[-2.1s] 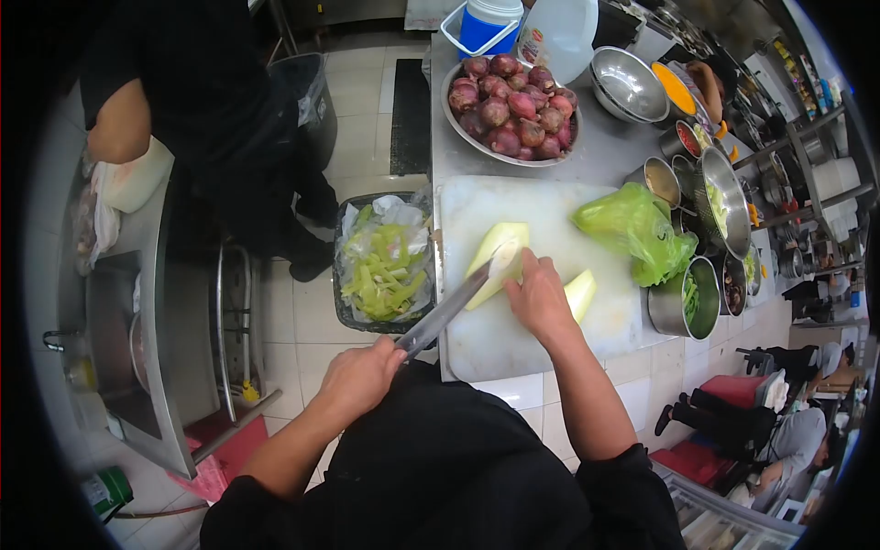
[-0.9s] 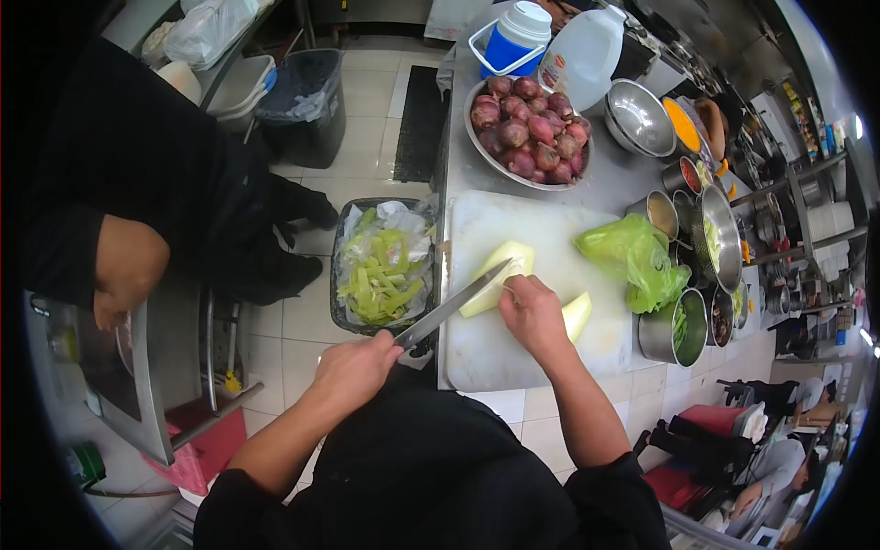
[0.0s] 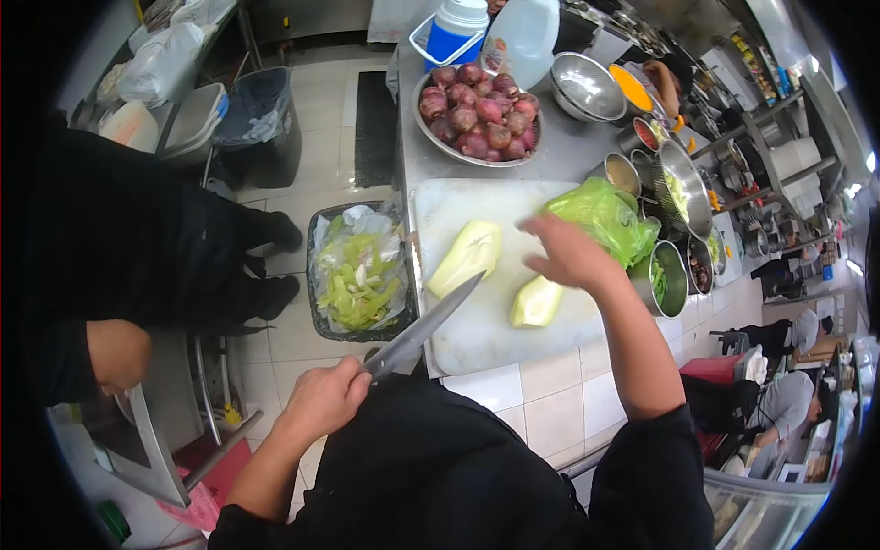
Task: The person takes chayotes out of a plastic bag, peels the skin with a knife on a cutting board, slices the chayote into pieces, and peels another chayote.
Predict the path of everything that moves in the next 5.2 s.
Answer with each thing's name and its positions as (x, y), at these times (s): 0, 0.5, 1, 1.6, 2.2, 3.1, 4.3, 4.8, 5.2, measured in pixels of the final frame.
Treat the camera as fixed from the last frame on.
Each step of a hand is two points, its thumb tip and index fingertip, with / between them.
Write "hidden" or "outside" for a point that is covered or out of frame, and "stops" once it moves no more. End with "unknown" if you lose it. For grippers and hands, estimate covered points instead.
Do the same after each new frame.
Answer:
chef's knife with yellow handle: (406, 341) (465, 352) (493, 357) (486, 364) (464, 290) (447, 331) (478, 357) (472, 351) (473, 326)
peeled chayote half, blunt-ended: (536, 301) (555, 300) (579, 302) (577, 304) (544, 292) (539, 315) (548, 306) (549, 304) (552, 298)
left hand: (368, 378)/(355, 377) (423, 385)/(407, 379) (472, 401)/(447, 406) (472, 392)/(445, 398) (431, 300)/(418, 297) (415, 361)/(396, 363) (469, 378)/(458, 388) (460, 365)/(453, 380) (452, 347)/(432, 348)
right hand: (524, 265)/(518, 223) (548, 312)/(551, 263) (555, 306)/(553, 265) (552, 306)/(552, 266) (533, 306)/(541, 286) (541, 323)/(552, 305) (541, 306)/(551, 283) (542, 297)/(551, 270) (544, 294)/(558, 263)

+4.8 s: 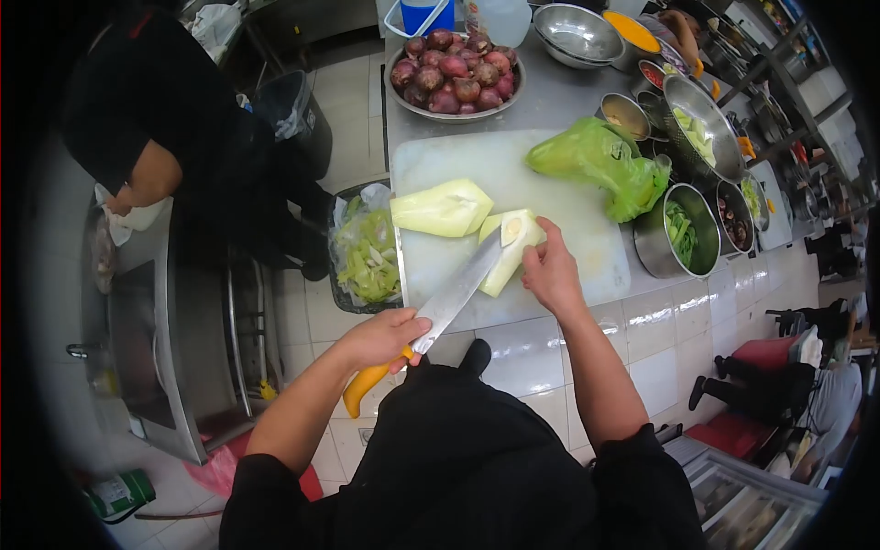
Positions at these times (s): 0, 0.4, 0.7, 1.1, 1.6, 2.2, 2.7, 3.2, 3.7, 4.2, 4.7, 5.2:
chef's knife with yellow handle: (444, 307) (442, 280) (445, 275) (451, 272) (433, 277) (425, 274) (426, 274) (433, 294) (451, 299) (443, 288) (436, 276) (420, 282)
peeled chayote half, blunt-ended: (510, 247) (508, 240) (497, 236) (497, 233) (495, 235) (495, 233) (494, 235) (483, 227) (485, 229) (482, 225) (479, 224) (471, 218)
white chayote seed core: (513, 230) (513, 230) (513, 230) (513, 230) (513, 230) (513, 230) (513, 230) (513, 230) (513, 230) (513, 230) (499, 220) (486, 209)
left hand: (428, 321)/(426, 338) (418, 301)/(400, 302) (414, 305)/(397, 302) (418, 295)/(403, 292) (385, 303)/(393, 296) (390, 304)/(370, 309) (398, 295)/(376, 309) (413, 312)/(398, 330) (430, 321)/(415, 337) (422, 312)/(404, 315) (406, 307)/(390, 310) (397, 302)/(384, 321)
right hand: (528, 249)/(541, 221) (531, 247)/(545, 211) (530, 241)/(532, 209) (533, 241)/(533, 214) (535, 244)/(523, 213) (529, 237)/(513, 199) (529, 237)/(512, 199) (521, 241)/(507, 201) (528, 241)/(510, 196) (504, 249)/(508, 181) (522, 231)/(513, 184) (511, 215)/(495, 199)

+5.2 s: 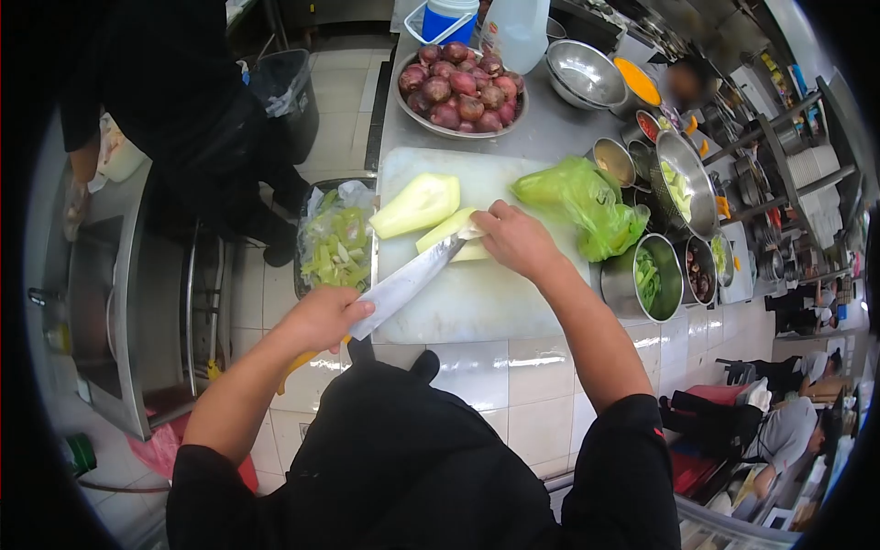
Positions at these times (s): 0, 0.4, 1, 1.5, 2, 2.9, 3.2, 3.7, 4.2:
chef's knife with yellow handle: (395, 290) (398, 277) (373, 294) (293, 310) (368, 283) (412, 289) (414, 279) (419, 272) (423, 277)
peeled chayote half, blunt-ended: (451, 235) (455, 237) (458, 241) (458, 241) (463, 288) (460, 284) (454, 271) (454, 272) (475, 270)
white chayote seed core: (470, 230) (488, 221) (475, 190) hidden hidden hidden hidden hidden hidden
left hand: (370, 307)/(353, 324) (364, 304)/(346, 303) (338, 323)/(324, 326) (270, 356)/(264, 351) (320, 326)/(317, 317) (378, 310)/(367, 300) (367, 313)/(360, 301) (375, 296)/(371, 289) (377, 302)/(371, 291)
right hand: (491, 238)/(478, 220) (491, 229)/(489, 217) (460, 195)/(460, 184) (463, 230)/(477, 203) (483, 311)/(487, 283) (468, 311)/(472, 278) (449, 292)/(473, 261) (456, 302)/(473, 263) (478, 300)/(489, 264)

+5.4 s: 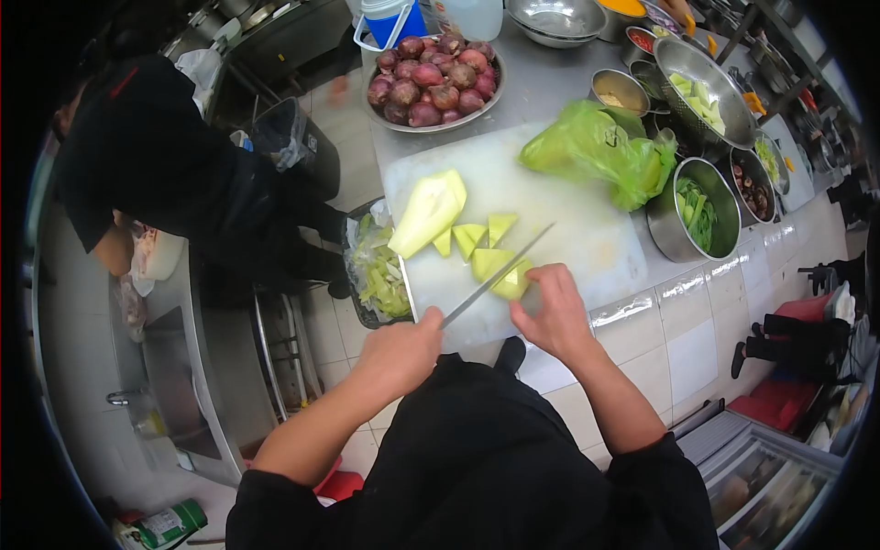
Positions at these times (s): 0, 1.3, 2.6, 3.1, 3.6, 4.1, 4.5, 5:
chef's knife with yellow handle: (472, 298) (551, 236) (374, 356) (419, 307) (462, 287) (690, 140) (372, 213) (353, 297)
peeled chayote half, tapered: (429, 210) (429, 210) (429, 210) (429, 210) (429, 210) (429, 210) (429, 210) (437, 230)
peeled chayote half, blunt-ended: (502, 272) (622, 156) hidden hidden hidden hidden hidden hidden
small bunch of chayote chunks: (461, 239) (461, 239) (461, 239) (464, 243) (506, 214) (700, 115) hidden hidden
left hand: (432, 338)/(423, 327) (536, 264)/(523, 265) (353, 385)/(352, 397) (405, 326)/(410, 334) (462, 300)/(456, 314) (683, 169)/(666, 178) (367, 289)/(364, 294) (347, 341)/(347, 344)
right hand: (517, 305)/(529, 273) (603, 165)/(631, 135) (544, 238)/(540, 214) (448, 248)/(471, 218) (505, 213)/(522, 174) (702, 91)/(707, 91) (564, 180)/(548, 150) (470, 240)/(459, 218)

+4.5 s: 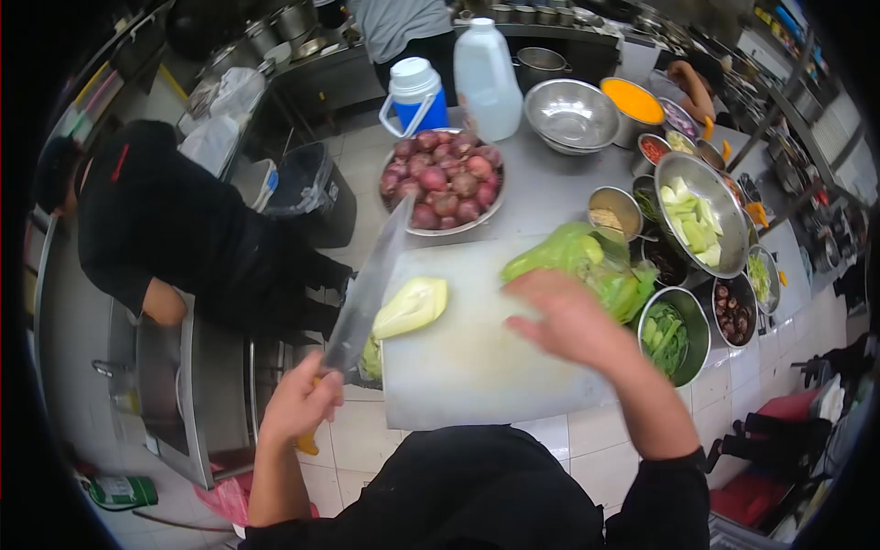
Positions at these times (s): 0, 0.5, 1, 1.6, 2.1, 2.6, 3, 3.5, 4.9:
chef's knife with yellow handle: (357, 313) (335, 367) (375, 374) (398, 391) (405, 376) (419, 373) (438, 370) (437, 389) (449, 385)
peeled chayote half, tapered: (411, 305) (415, 327) (450, 348) (464, 358) (483, 351) (484, 353) (478, 358) (502, 367) (495, 351)
left hand: (342, 375)/(340, 376) (323, 402)/(323, 402) (335, 403)/(335, 395) (364, 419)/(364, 408) (359, 403)/(360, 394) (383, 406)/(377, 395) (407, 399)/(401, 391) (392, 417)/(387, 408) (410, 414)/(406, 406)
right hand: (522, 318)/(514, 289) (441, 344)/(437, 321) (467, 372)/(461, 339) (462, 377)/(491, 350) (496, 377)/(491, 344) (484, 377)/(505, 345) (471, 379)/(493, 348) (505, 392)/(514, 359) (500, 371)/(511, 352)

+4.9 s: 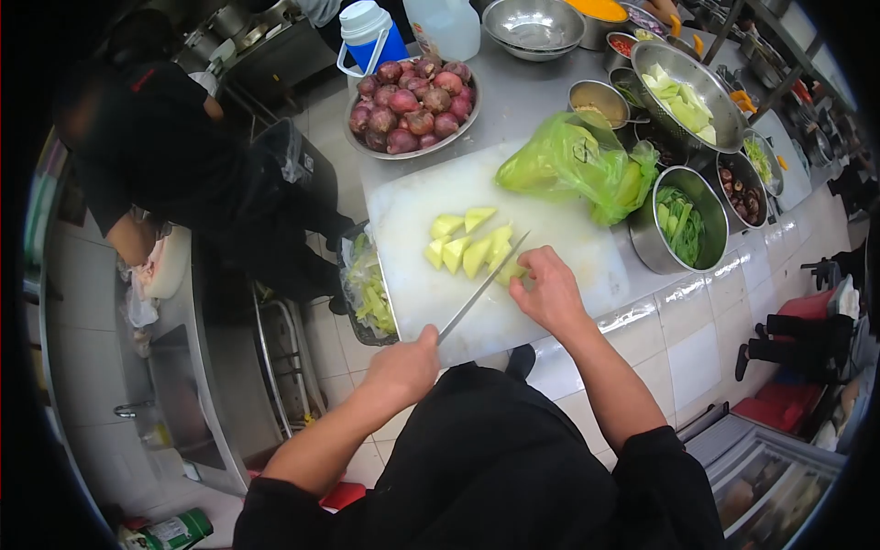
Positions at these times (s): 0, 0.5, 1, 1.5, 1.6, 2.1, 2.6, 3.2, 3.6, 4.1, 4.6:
chef's knife with yellow handle: (465, 308) (375, 271) (423, 323) (431, 303) (424, 302) (647, 137) (412, 245) (401, 332) (430, 336) (439, 288) (628, 121)
pile of chayote chunks: (466, 242) (466, 242) (473, 250) (473, 236) (472, 231) (691, 77) (693, 75) hidden hidden hidden hidden
handful of chayote chunks: hidden hidden hidden (479, 283) (479, 283) (479, 283) (479, 283) (482, 282) (467, 271) (485, 214) (669, 88)
left hand: (429, 350)/(423, 343) (358, 322)/(349, 320) (409, 346)/(410, 352) (420, 331)/(421, 334) (413, 331)/(416, 334) (638, 166)/(620, 175) (395, 287)/(389, 307) (381, 365)/(379, 380) (418, 351)/(415, 359) (425, 319)/(412, 331) (601, 149)/(572, 157)
right hand: (516, 282)/(523, 259) (471, 288)/(504, 229) (461, 272)/(472, 236) (474, 239)/(481, 215) (467, 234)/(472, 208) (670, 86)/(678, 71) (606, 235)/(596, 169) (462, 297)/(471, 247) (451, 287)/(467, 252) (469, 217)/(485, 195) (672, 68)/(682, 54)

